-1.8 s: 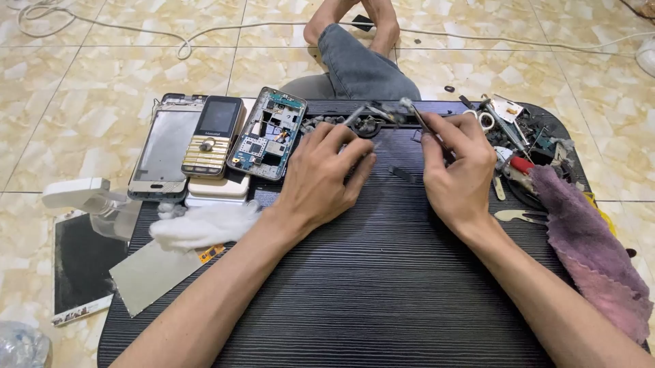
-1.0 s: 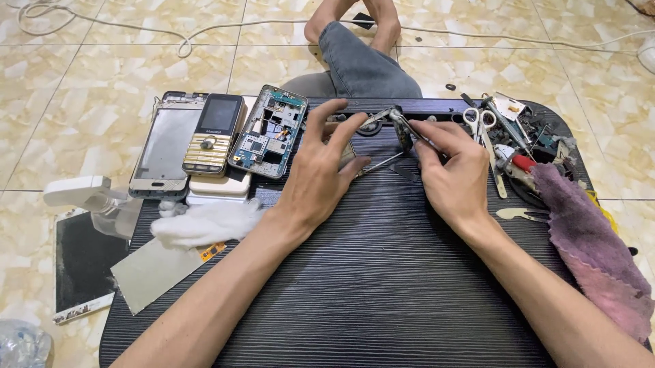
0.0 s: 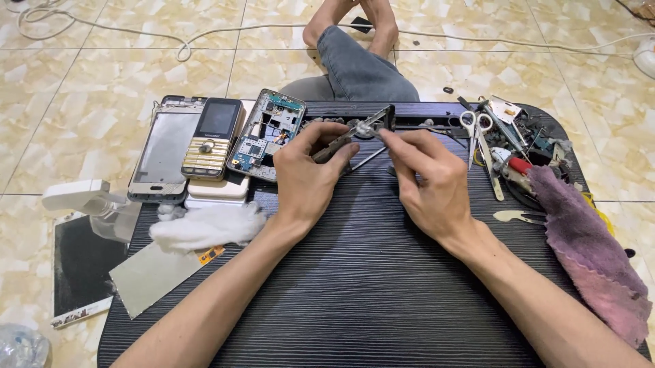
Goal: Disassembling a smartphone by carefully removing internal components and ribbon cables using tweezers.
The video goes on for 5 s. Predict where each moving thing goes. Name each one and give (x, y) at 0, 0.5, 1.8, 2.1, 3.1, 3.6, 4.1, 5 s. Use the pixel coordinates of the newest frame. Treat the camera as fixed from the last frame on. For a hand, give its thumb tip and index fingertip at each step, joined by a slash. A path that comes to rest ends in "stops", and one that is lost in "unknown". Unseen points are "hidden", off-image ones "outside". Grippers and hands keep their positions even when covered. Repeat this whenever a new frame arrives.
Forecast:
thin metal phone frame: (356, 141) (356, 142) (357, 145) (360, 145) (358, 143) (352, 138) (379, 155) (373, 153)
small gray cotton wad: (365, 130) (376, 118) (380, 121) (389, 117) (360, 137) (373, 105) (311, 127) (211, 162)
left hand: (358, 146)/(349, 127) (361, 144)/(356, 136) (364, 146)/(357, 143) (363, 148)/(357, 143) (362, 147)/(357, 142) (354, 141)/(353, 133) (344, 145)/(346, 131) (347, 147)/(347, 135)
right hand: (396, 146)/(375, 133) (408, 142)/(386, 124) (413, 143)/(394, 125) (420, 142)/(399, 122) (396, 158)/(371, 142) (408, 129)/(383, 112) (276, 156)/(234, 128) (274, 163)/(230, 141)

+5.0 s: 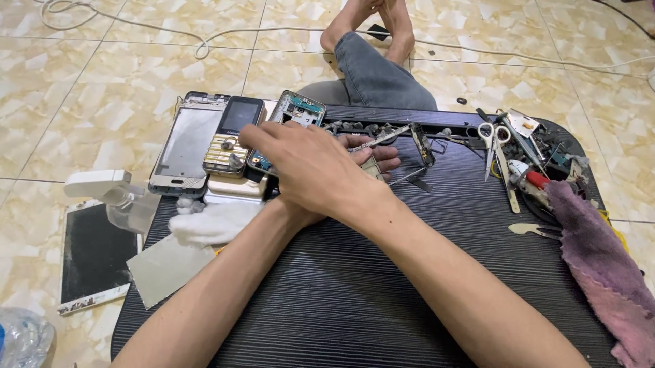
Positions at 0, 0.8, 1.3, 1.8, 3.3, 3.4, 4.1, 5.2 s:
thin metal phone frame: (391, 158) (377, 143) (382, 141) (384, 148) (387, 155) (389, 156) (382, 155) (376, 149)
curved metal tweezers: hidden (429, 124) (453, 151) (460, 146) (458, 166) (462, 164) (460, 160) (409, 142)
left hand: (365, 152)/(365, 140) (375, 145)/(384, 128) (380, 143)/(390, 131) (386, 160)/(394, 132) (390, 169)/(401, 123) (390, 169)/(401, 124) (379, 174)/(398, 124) (374, 165)/(388, 112)
right hand: (294, 164)/(253, 141) (449, 120)/(438, 121) (418, 140)/(428, 127) (425, 135)/(432, 133) (412, 140)/(427, 153) (416, 139)/(430, 151) (418, 145)/(426, 146) (415, 154)/(410, 135)

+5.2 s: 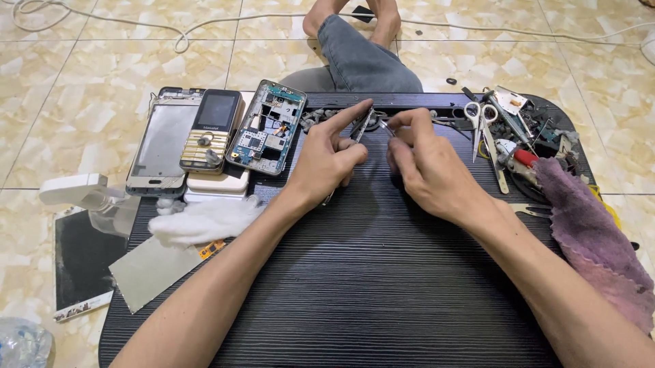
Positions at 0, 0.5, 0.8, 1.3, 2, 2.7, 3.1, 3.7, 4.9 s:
right hand: (397, 143)/(391, 123) (389, 124)/(379, 119) (386, 125)/(376, 121) (391, 125)/(378, 122) (385, 127)/(374, 128) (385, 126)/(374, 129) (381, 133)/(381, 129) (388, 125)/(378, 130) (388, 127)/(377, 131)

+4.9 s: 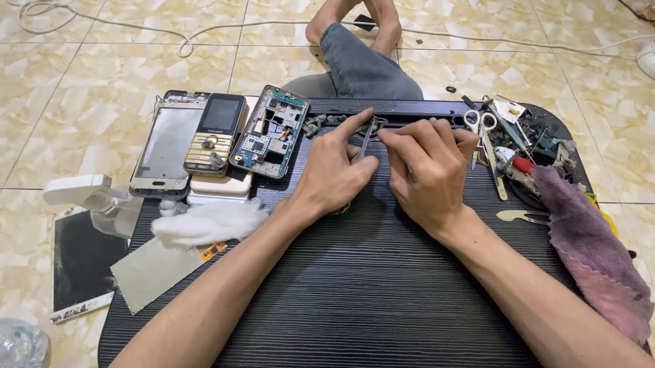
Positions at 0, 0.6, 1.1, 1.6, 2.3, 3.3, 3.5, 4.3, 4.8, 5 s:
left hand: (363, 164)/(373, 112) (364, 164)/(373, 113) (363, 163)/(372, 111) (364, 163)/(372, 112) (363, 165)/(373, 113) (361, 165)/(373, 113) (363, 165)/(375, 113) (359, 171)/(386, 117) stops

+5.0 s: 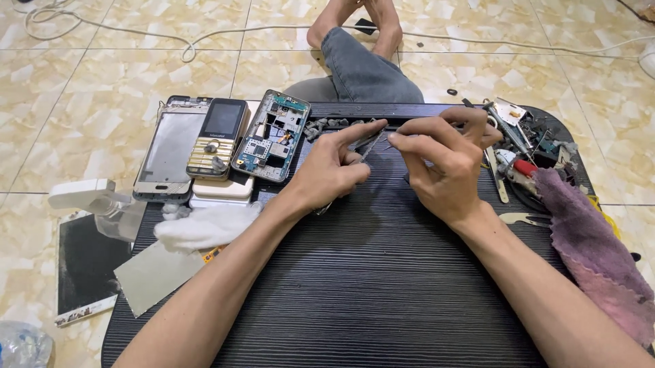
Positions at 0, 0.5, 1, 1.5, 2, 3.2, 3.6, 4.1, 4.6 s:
curved metal tweezers: (437, 128) (441, 114) (441, 115) (441, 114) (443, 115) (442, 119) stops

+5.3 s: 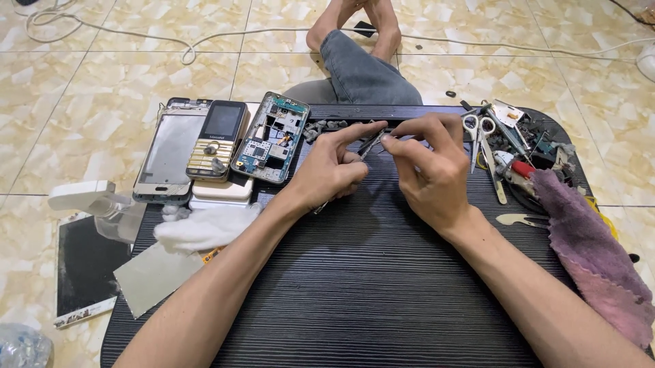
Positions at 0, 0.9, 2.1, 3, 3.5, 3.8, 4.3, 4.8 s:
left hand: (357, 172)/(384, 121) (358, 173)/(385, 124) (358, 172)/(385, 123) (358, 165)/(379, 111) (358, 161)/(376, 109) stops
right hand: (392, 136)/(381, 142) (391, 136)/(378, 144) (391, 134)/(382, 140) (394, 143)/(375, 125) (379, 142)/(372, 134) (376, 142)/(370, 140) stops

